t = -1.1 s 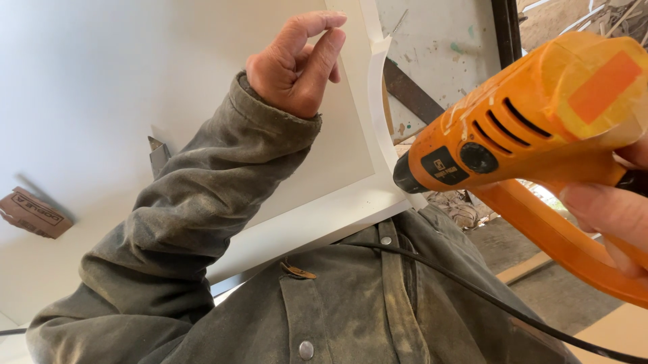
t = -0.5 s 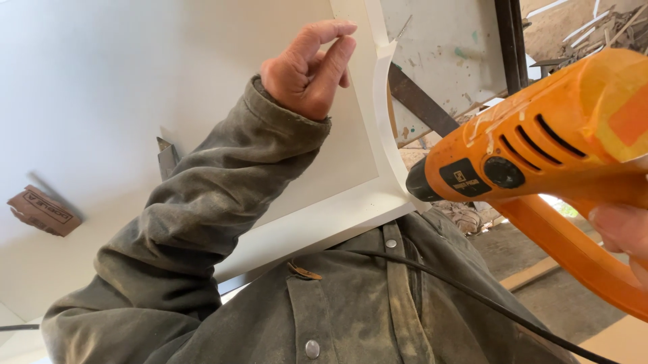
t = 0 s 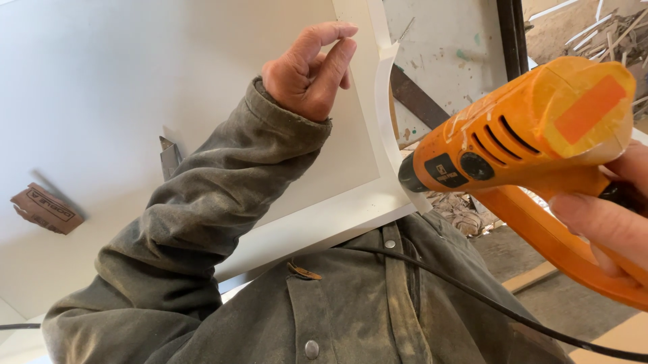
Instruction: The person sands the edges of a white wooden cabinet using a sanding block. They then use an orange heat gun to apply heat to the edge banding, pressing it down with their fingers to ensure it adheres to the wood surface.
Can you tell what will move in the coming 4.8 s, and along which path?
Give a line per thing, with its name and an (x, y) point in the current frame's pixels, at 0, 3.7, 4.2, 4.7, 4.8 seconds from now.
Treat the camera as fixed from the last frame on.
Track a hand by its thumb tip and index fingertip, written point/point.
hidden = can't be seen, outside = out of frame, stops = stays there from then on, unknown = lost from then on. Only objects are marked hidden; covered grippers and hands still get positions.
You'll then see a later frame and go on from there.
orange heat gun: (532, 154) hidden hidden hidden (563, 231)
left hand: (347, 48)/(350, 33) (347, 58)/(351, 43) (414, 66)/(420, 45) (489, 163)/(500, 148) (482, 168)/(492, 150)

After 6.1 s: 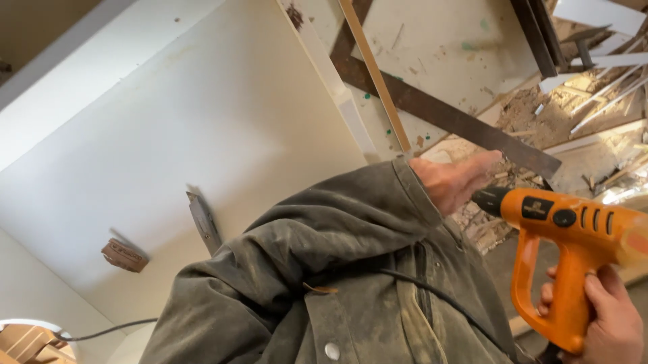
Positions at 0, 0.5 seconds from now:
orange heat gun: (572, 239) (556, 236)
left hand: (471, 181)/(494, 151) (434, 128)/(454, 104)
right hand: (596, 280)/(579, 256) (580, 271)/(565, 252)

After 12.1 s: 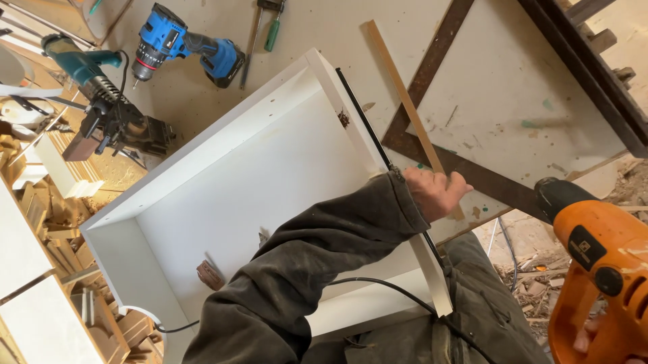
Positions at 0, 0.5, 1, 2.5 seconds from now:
orange heat gun: hidden hidden (621, 263) outside
left hand: (468, 190)/(451, 177) (496, 227)/(493, 225) (474, 219)/(470, 210) (518, 248)/(505, 242)

